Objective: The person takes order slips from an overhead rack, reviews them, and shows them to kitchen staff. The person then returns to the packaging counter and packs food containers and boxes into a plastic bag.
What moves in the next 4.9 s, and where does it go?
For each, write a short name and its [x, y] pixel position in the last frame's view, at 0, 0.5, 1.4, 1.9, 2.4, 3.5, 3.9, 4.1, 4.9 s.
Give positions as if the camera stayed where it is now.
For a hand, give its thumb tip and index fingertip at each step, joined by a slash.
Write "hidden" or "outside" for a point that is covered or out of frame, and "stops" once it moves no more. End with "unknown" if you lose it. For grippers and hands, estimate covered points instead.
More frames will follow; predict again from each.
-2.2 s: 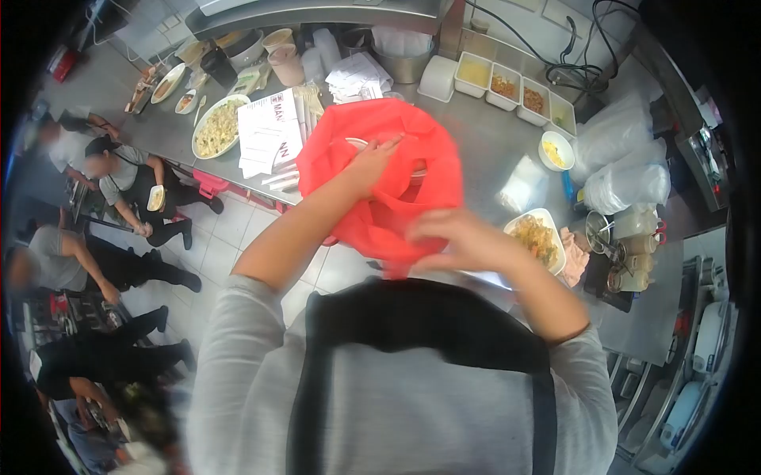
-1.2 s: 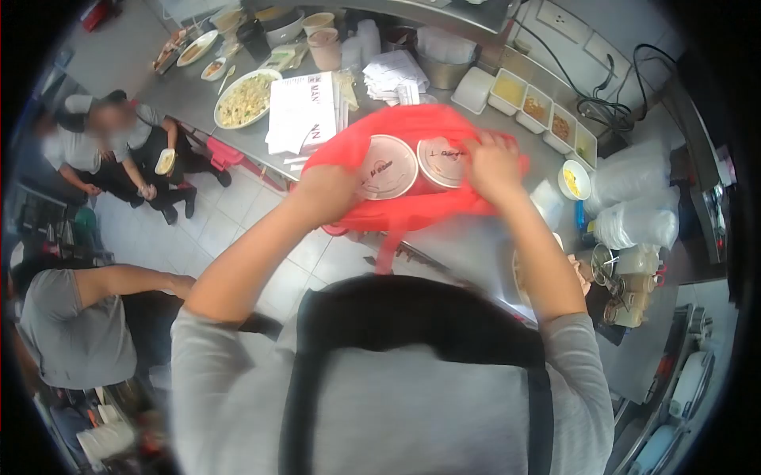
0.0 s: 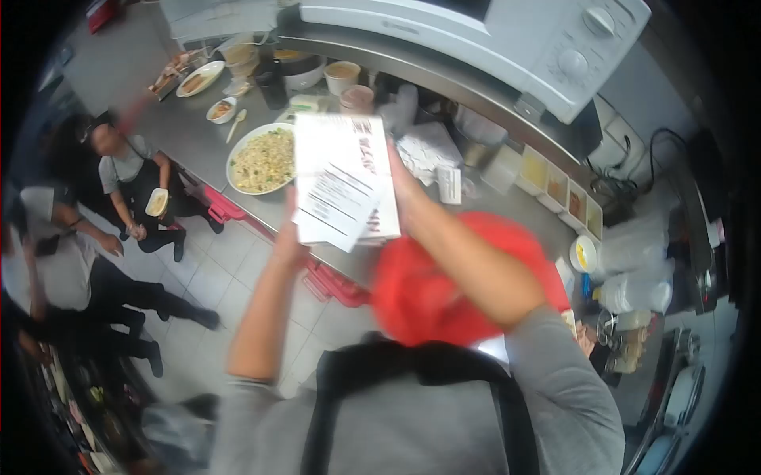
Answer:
red plastic bag: [458, 283] [458, 283] [449, 294] [447, 297] [454, 297] [427, 288] [437, 290] [399, 288] [453, 293]
tied stack of white takeout boxes with receipt: [345, 180] [503, 297] [490, 257] [490, 257] [500, 271] [505, 241] [482, 224] [484, 257] [458, 234]
left hand: [288, 187]/[314, 181] [464, 259]/[473, 262] [407, 274]/[417, 239] [401, 273]/[426, 255] [409, 304]/[430, 285] [409, 299]/[407, 266] [412, 271]/[407, 251] [366, 233]/[384, 231] [358, 208]/[401, 185]
right hand: [388, 136]/[343, 147] [553, 280]/[508, 262] [527, 290]/[513, 286] [511, 289]/[498, 273] [515, 303]/[510, 283] [534, 228]/[512, 218] [505, 220]/[484, 213] [513, 246]/[491, 238] [471, 228]/[441, 223]

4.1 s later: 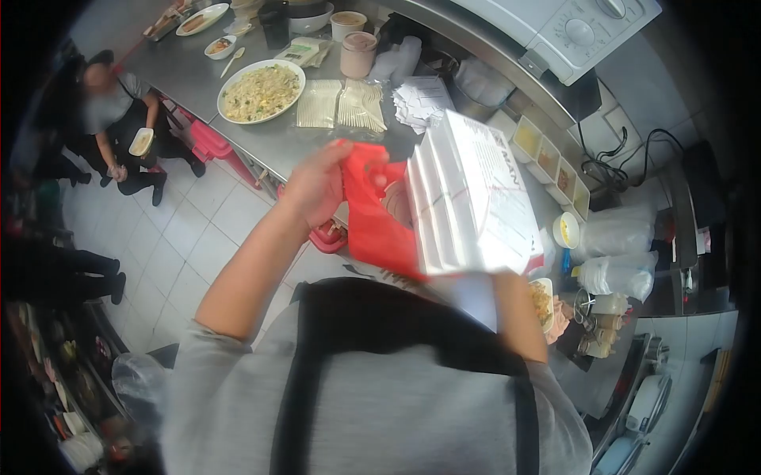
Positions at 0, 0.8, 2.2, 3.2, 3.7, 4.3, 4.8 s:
red plastic bag: [383, 216] [453, 197] [456, 204] [479, 232] [470, 219] [482, 226] [481, 221]
tied stack of white takeout boxes with receipt: [472, 199] [452, 170] [509, 206] [519, 222] [555, 248] [561, 246] [561, 246]
left hand: [357, 149]/[375, 151] [374, 42]/[415, 46] [371, 167]/[407, 157] [439, 255]/[442, 200] [412, 226]/[389, 176] [438, 224]/[431, 184] [442, 143]/[444, 145]
right hand: [502, 194]/[480, 185] [462, 166]/[433, 157] [543, 216]/[520, 200] [532, 236]/[523, 223] [506, 278]/[524, 250] [495, 253]/[494, 235] [435, 252]/[420, 230]

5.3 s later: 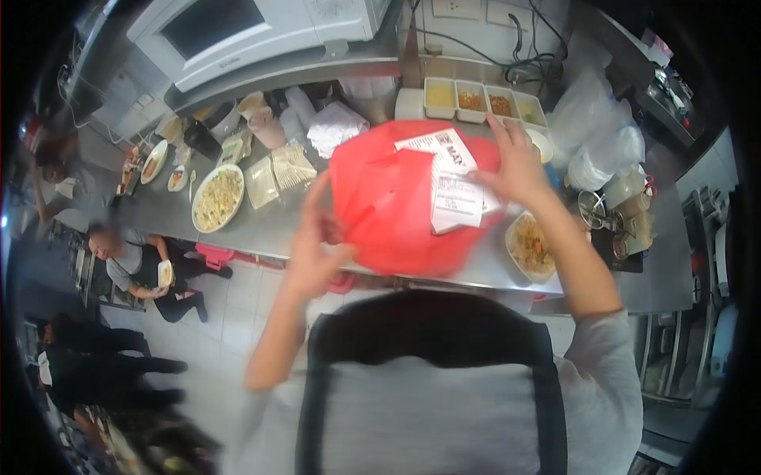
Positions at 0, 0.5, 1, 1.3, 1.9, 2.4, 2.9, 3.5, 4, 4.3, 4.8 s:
red plastic bag: [410, 199] [413, 184] [420, 176] [415, 171] [417, 183] [419, 176] [428, 185] [444, 182] [350, 176] [323, 194] [308, 209]
small sauce container with white label: hidden hidden hidden hidden hidden hidden hidden hidden hidden [420, 143] [364, 147]
left hand: [355, 224]/[337, 179] [270, 119]/[280, 105] [213, 65]/[236, 56] [222, 45]/[242, 51] [351, 128]/[322, 106] [362, 146]/[360, 137] [378, 168]/[369, 162] [407, 225]/[416, 177] [217, 118]/[226, 109] [176, 150]/[185, 143] [276, 256]/[247, 242]
right hand: [478, 169]/[484, 130] [509, 28]/[501, 36] [556, 5]/outside [548, 13]/outside [413, 127]/[415, 124] [407, 132]/[409, 127] [426, 150]/[424, 144] [500, 113]/[498, 59] [425, 187]/[435, 172] [405, 244]/[399, 219] [373, 164]/[371, 133]

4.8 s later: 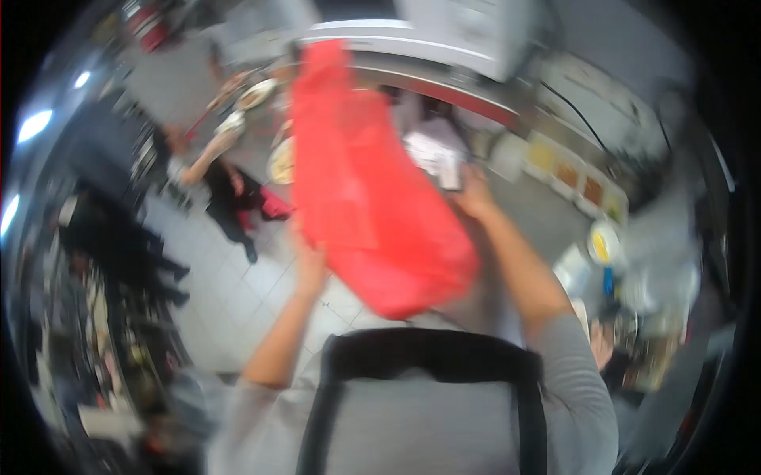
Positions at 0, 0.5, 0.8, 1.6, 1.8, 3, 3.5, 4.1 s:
red plastic bag: [375, 208] [404, 208] [409, 205] [361, 239] [360, 240] [381, 233] [383, 255] [392, 273]
small sauce container with white label: [451, 173] [496, 195] [532, 216] [386, 225] [352, 227] hidden [350, 213] [350, 213]
clear packet of napkins and cutlery: [572, 268] [572, 268] [572, 268] [572, 268] [571, 269] [567, 276] [535, 223] [404, 244]
left hand: [327, 236]/[306, 212] [379, 210]/[383, 197] [384, 192]/[375, 159] [286, 254]/[294, 253] [282, 263]/[297, 259] [281, 150]/[280, 135] [339, 348]/[358, 325] [336, 351]/[368, 353]
right hand: [453, 192]/[462, 163] [484, 213]/[482, 197] [537, 219]/[534, 190] [433, 245]/[433, 237] [385, 239]/[371, 218] [570, 253]/[577, 248] [538, 241]/[549, 233] [418, 257]/[407, 242]

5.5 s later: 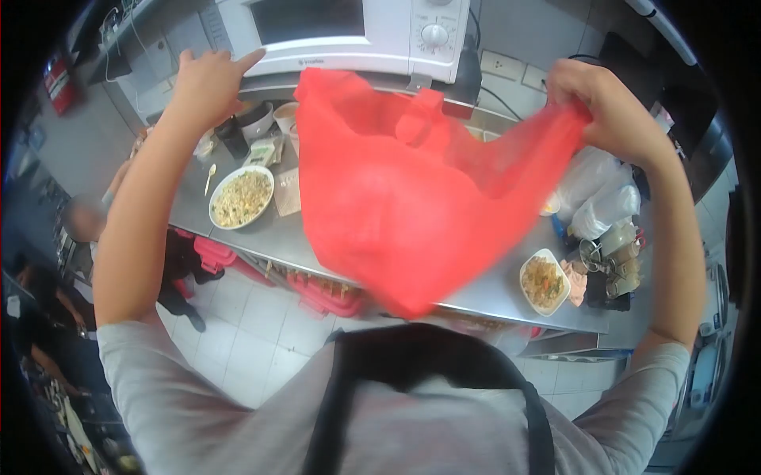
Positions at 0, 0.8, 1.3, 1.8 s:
red plastic bag: [410, 196] [393, 204] [420, 168] [671, 269]
left hand: [240, 100]/[269, 47] [334, 86]/[324, 19] [318, 283]/[340, 281] [533, 305]/[579, 292]
right hand: [571, 115]/[566, 102] [370, 97]/[354, 79] outside unknown

